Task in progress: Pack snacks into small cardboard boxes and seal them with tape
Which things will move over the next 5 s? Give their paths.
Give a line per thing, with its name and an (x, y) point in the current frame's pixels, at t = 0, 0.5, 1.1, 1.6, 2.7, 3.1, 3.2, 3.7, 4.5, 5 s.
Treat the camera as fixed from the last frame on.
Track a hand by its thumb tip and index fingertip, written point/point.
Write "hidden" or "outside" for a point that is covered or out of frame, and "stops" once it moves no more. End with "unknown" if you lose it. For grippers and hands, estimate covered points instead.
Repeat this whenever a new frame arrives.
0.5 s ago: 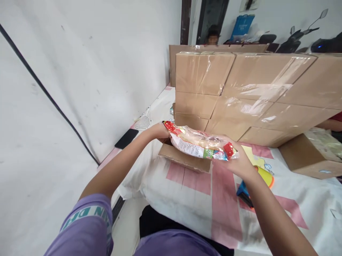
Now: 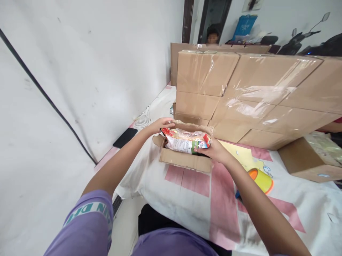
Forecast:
red and clear snack bag: (185, 140) (186, 145) (192, 144) (192, 144) (192, 144) hidden hidden hidden hidden hidden
orange and blue tape dispenser with yellow roll: (256, 185) (256, 185) (256, 185) (256, 185) (256, 185) (256, 185) (256, 185) (256, 185) (245, 189) (223, 189)
left hand: (176, 126)/(176, 126) (181, 148)/(179, 151) (161, 145)/(156, 130) (169, 145)/(173, 142) (165, 149)/(164, 147) (172, 143)/(177, 136) (174, 145)/(180, 140) (185, 153)/(186, 143) (188, 160)/(190, 152) (222, 201)/(221, 202)
right hand: (192, 150)/(195, 138) (198, 152)/(194, 155) (224, 151)/(219, 143) (213, 153)/(217, 140) (214, 159)/(207, 144) (208, 153)/(211, 138) (207, 154)/(204, 145) (210, 153)/(208, 142) (241, 184)/(238, 182) unknown

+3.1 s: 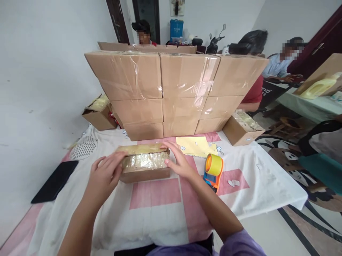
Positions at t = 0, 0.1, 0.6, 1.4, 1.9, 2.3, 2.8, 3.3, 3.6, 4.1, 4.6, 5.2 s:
orange and blue tape dispenser with yellow roll: (213, 172) (213, 172) (213, 172) (206, 179) (187, 193) (187, 187) (183, 183) (190, 184) (191, 190) (195, 197) (195, 201) (200, 196)
strip of clear tape: hidden hidden hidden hidden hidden (185, 225) (180, 212) (182, 209) (180, 213) hidden hidden (188, 226)
left hand: (121, 165)/(126, 154) (124, 167)/(132, 156) (141, 170)/(141, 157) (145, 178)/(146, 167) (187, 205)/(188, 203) (185, 210)/(190, 214) (181, 212)/(184, 217) (185, 223)/(184, 222) (185, 234)/(180, 219) (176, 203)/(167, 184) (188, 191)/(179, 165) (192, 230)/(188, 223)
right hand: (163, 161)/(162, 143) (163, 162)/(158, 152) (166, 159)/(162, 148) (201, 175)/(200, 172) unknown

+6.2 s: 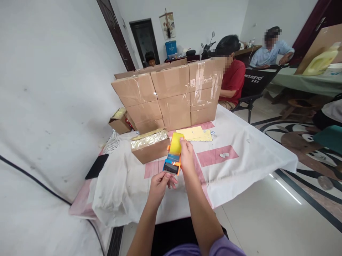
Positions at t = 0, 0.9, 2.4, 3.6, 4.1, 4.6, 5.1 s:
orange and blue tape dispenser with yellow roll: (175, 153) (177, 157) (174, 159) (193, 154) stops
strip of clear tape: (170, 176) (172, 178) (169, 174) (160, 170) (154, 173) (143, 135) hidden
left hand: (171, 172)/(174, 177) (174, 174)/(175, 180) (169, 169)/(172, 177) (167, 172)/(166, 164) (159, 175)/(148, 161) (143, 141)/(140, 131) (154, 146)/(154, 142)
right hand: (181, 137)/(177, 143) (183, 141)/(179, 147) (182, 142)/(176, 147) (196, 142)/(198, 142) (152, 169)/(152, 173) (143, 132)/(147, 134) (166, 120)/(166, 117)

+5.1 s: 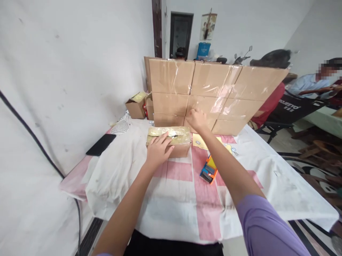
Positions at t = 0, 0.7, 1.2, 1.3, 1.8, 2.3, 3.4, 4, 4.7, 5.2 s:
small cardboard box with taped flaps: (169, 142) (168, 141) (162, 139) stops
small blue-edged white label: hidden (198, 142) (192, 139) (189, 141) (181, 142) (182, 143) (179, 140) stops
left hand: (172, 145)/(172, 140) (171, 146)/(173, 139) (155, 143)/(154, 137) (152, 142)/(150, 137) (153, 143)/(149, 138) (154, 144)/(149, 139) (154, 142)/(153, 136) stops
right hand: (189, 120)/(190, 117) (199, 143)/(196, 142) (196, 136)/(197, 138) (190, 140)/(191, 142) (182, 142)/(183, 143) (181, 142)/(182, 144) (181, 149)/(177, 138) (180, 154)/(177, 138) (182, 150)/(177, 139) (183, 152)/(177, 138)

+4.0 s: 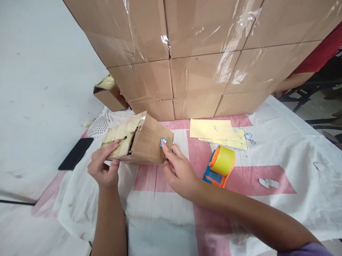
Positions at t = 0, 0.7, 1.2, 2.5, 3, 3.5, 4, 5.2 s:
small cardboard box with taped flaps: (139, 139) (140, 139) (140, 140) hidden (142, 137) (236, 108) (284, 117) (283, 110)
small cardboard box with taped flaps: (110, 94) (110, 94) (110, 94) (110, 94) (110, 94) (110, 94) (110, 94) (100, 90)
small blue-edged white label: (163, 143) (163, 141) (162, 142) (154, 141) (153, 152) hidden hidden hidden
right hand: (165, 164)/(159, 140) (169, 158)/(158, 142) (169, 160)/(155, 143) (168, 160)/(150, 145) (151, 183)/(159, 128) (305, 196)/outside (294, 144)/outside (102, 105)/(111, 94)

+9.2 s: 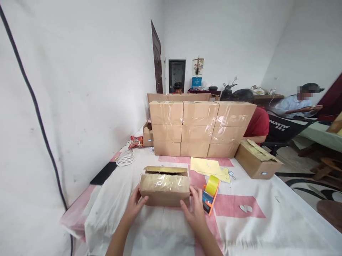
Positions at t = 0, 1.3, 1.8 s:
left hand: (147, 194)/(144, 181) (151, 193)/(154, 182) (140, 175)/(137, 173)
right hand: (183, 200)/(187, 187) (173, 185)/(179, 192) (187, 179)/(186, 183)

